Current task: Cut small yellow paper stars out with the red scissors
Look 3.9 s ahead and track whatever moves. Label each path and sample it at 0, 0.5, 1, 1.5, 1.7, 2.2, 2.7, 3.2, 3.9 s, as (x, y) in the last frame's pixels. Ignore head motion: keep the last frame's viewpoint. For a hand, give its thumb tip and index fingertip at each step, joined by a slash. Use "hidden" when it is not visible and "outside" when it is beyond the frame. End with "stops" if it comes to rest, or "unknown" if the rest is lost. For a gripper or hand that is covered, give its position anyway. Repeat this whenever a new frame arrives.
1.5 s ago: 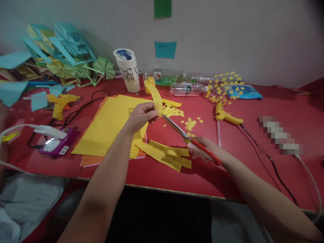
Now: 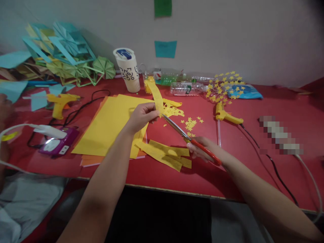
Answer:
long notched yellow paper strip: (156, 96) (156, 96) (156, 96) (147, 94) (146, 93) (139, 102) (139, 99) (139, 97) (151, 82)
left hand: (159, 114)/(156, 118) (159, 114)/(156, 118) (159, 114)/(156, 117) (165, 111)/(165, 113) (165, 111)/(165, 114) (167, 111)/(168, 117) (167, 111)/(167, 118) (166, 111)/(166, 118) (164, 109)/(161, 113)

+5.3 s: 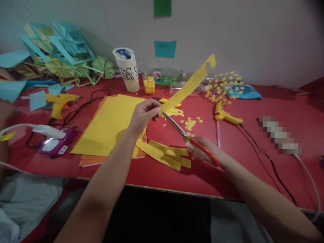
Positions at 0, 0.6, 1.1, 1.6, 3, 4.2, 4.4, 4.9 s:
long notched yellow paper strip: (188, 88) (196, 91) (196, 121) (165, 128) (168, 125) (173, 106) (173, 106) (169, 97)
left hand: (160, 109)/(160, 108) (159, 111)/(162, 106) (159, 113)/(163, 108) (160, 112)/(163, 109) (162, 109)/(163, 109) (161, 115)/(166, 109) (161, 115)/(166, 108) (162, 114)/(167, 104)

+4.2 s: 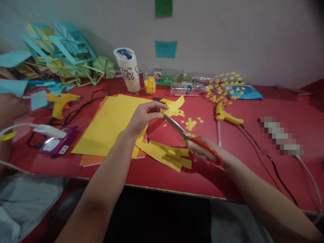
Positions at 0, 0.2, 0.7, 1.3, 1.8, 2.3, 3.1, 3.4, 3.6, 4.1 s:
long notched yellow paper strip: (174, 107) (173, 106) (170, 97) (168, 97) (168, 97) (168, 97) (168, 96) (168, 97) (169, 97) (172, 107)
left hand: (162, 115)/(167, 109) (161, 115)/(167, 108) (163, 114)/(167, 105) (166, 114)/(170, 103) (166, 114)/(170, 104) (167, 114)/(171, 104) (167, 113)/(171, 103) (166, 114)/(170, 104) (165, 115)/(170, 105) (160, 118)/(167, 109)

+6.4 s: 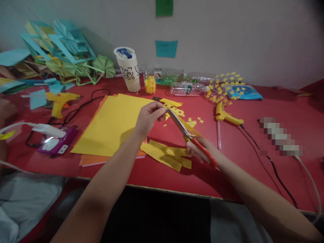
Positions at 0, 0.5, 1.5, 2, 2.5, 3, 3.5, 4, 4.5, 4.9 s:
red-handled scissors: (188, 135) (189, 135) (188, 137) (188, 137) (187, 136) (188, 136) (187, 136) (188, 134) (199, 124) (205, 121)
long notched yellow paper strip: (186, 126) (186, 127) (183, 127) (186, 112) (190, 106) (180, 105) (179, 105) (171, 114) (181, 124) (182, 125)
left hand: (165, 109)/(164, 112) (164, 110)/(162, 114) (163, 110)/(161, 115) (165, 112)/(163, 117) (167, 114)/(165, 120) (169, 113)/(166, 121) (168, 114)/(166, 121) (165, 113)/(162, 120) (184, 135)/(179, 140) (186, 133)/(178, 140)
right hand: (182, 143)/(191, 152) (181, 143)/(193, 152) (180, 145)/(192, 151) (182, 145)/(191, 152) (182, 146)/(191, 152) (182, 144)/(190, 153) (180, 144)/(192, 153) (182, 143)/(192, 149) (185, 136)/(190, 138) (194, 132)/(196, 134)

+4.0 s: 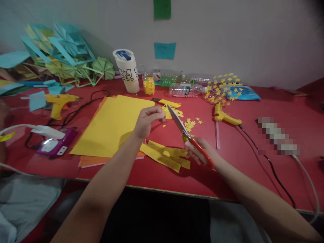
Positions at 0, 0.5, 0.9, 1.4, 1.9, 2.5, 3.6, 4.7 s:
red-handled scissors: (186, 134) (197, 125) (203, 121) (201, 120) (199, 125) (213, 120) (189, 134) (188, 134)
long notched yellow paper strip: (170, 115) (179, 125) (181, 125) (173, 125) (185, 133) (178, 132) (164, 124) (163, 124)
left hand: (163, 114)/(161, 121) (183, 135)/(177, 141) (184, 134)/(177, 141) (174, 122)/(168, 132) (186, 136)/(185, 131) (186, 132)/(184, 138) (170, 113)/(172, 118) (170, 113)/(173, 118)
right hand: (180, 143)/(190, 150) (183, 136)/(189, 138) (192, 133)/(195, 134) (192, 130)/(193, 132) (186, 136)/(191, 138) (193, 128)/(197, 133) (182, 142)/(190, 148) (183, 139)/(189, 148)

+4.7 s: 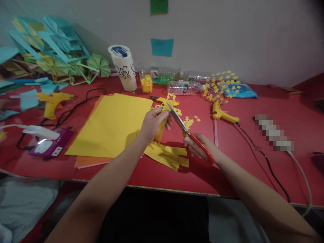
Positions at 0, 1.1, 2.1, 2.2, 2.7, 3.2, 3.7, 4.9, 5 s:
long notched yellow paper strip: (161, 123) (162, 124) (174, 126) (173, 126) (175, 126) (174, 126) (159, 124) (145, 103) (143, 103)
left hand: (168, 111)/(171, 117) (169, 111)/(170, 117) (167, 112)/(163, 121) (167, 112)/(163, 121) (168, 112)/(165, 121) (167, 111)/(164, 121) (164, 108)/(162, 115) (162, 104)/(162, 116) (162, 105)/(163, 115)

